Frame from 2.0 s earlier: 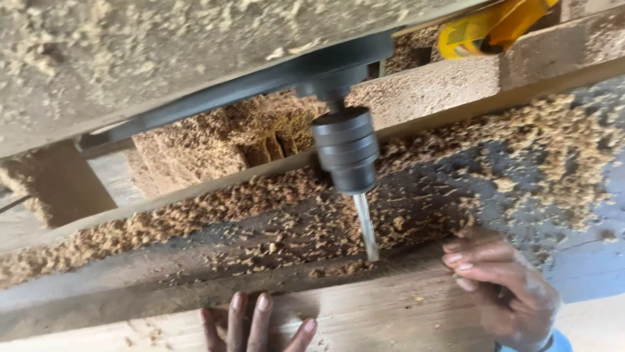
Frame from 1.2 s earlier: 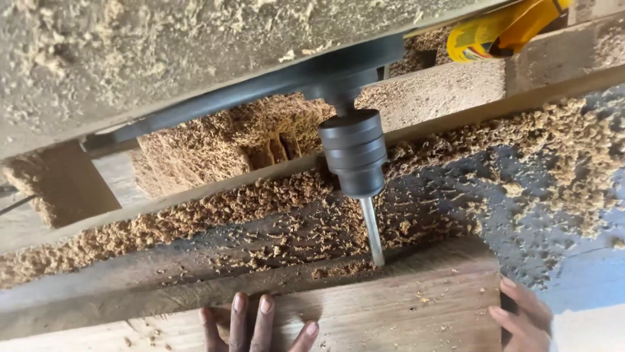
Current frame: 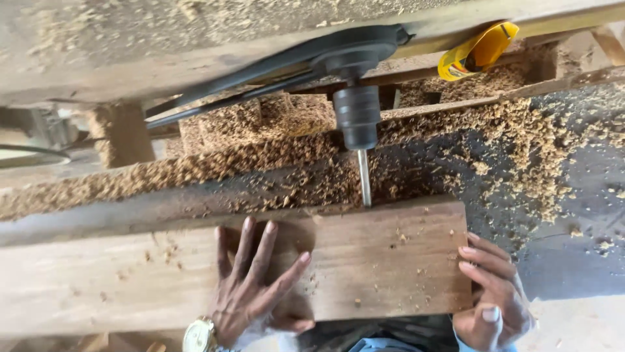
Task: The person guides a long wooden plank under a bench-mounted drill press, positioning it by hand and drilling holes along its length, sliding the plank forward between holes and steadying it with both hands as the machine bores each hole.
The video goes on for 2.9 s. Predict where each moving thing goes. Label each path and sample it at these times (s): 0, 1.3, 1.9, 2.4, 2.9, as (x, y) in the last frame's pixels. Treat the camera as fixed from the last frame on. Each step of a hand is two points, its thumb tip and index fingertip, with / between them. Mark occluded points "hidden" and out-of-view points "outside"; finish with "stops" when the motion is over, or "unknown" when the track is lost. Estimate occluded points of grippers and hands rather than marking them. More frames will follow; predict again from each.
long wooden plank: (232, 274) (211, 279) (210, 270) stops
left hand: (314, 331)/(305, 255) (258, 285)/(255, 264) (258, 279)/(255, 259) stops
right hand: (496, 302)/(466, 267) (513, 289)/(470, 260) (511, 278)/(471, 252) (519, 266)/(478, 244) (493, 231)/(498, 206)

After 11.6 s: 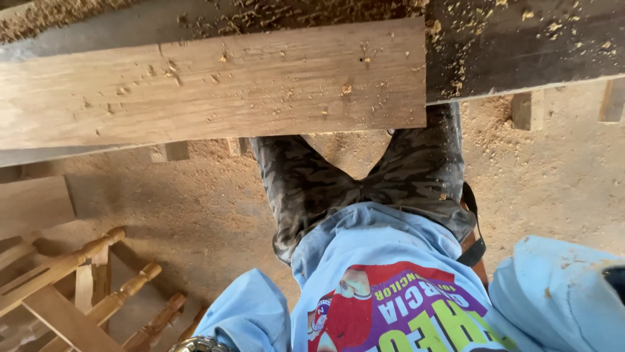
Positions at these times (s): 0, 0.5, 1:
right hand: (494, 162)/(489, 160) (580, 221)/(563, 211) (583, 186)/(565, 172)

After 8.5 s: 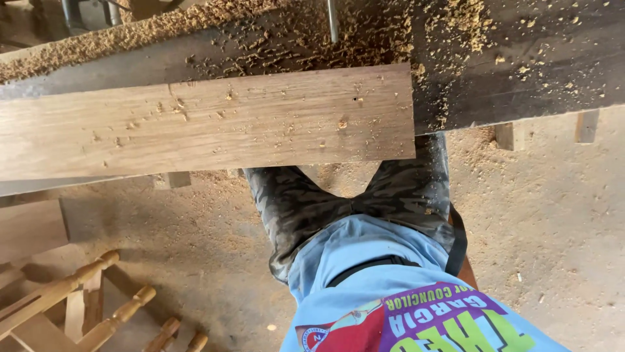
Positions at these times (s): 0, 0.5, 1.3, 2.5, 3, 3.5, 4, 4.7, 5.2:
long wooden plank: (195, 125) (195, 125) (209, 90) (221, 88) (229, 85) (220, 108) (218, 100) (228, 43) (225, 48)

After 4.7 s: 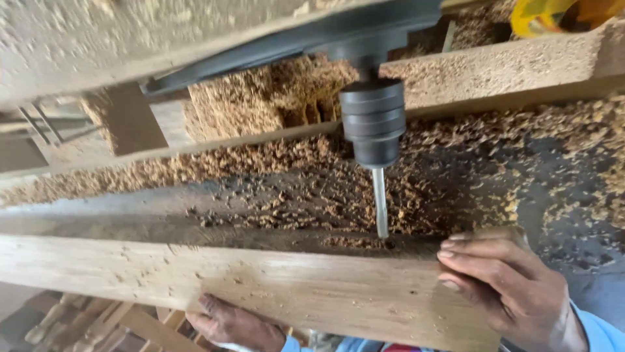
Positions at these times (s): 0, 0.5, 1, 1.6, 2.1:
long wooden plank: (225, 282) (224, 277) (226, 277) (227, 261) (221, 256)
right hand: (445, 284)/(447, 261) (449, 282)/(450, 262) (460, 273)/(457, 248) (529, 260)/(560, 223) (510, 228)/(542, 182)

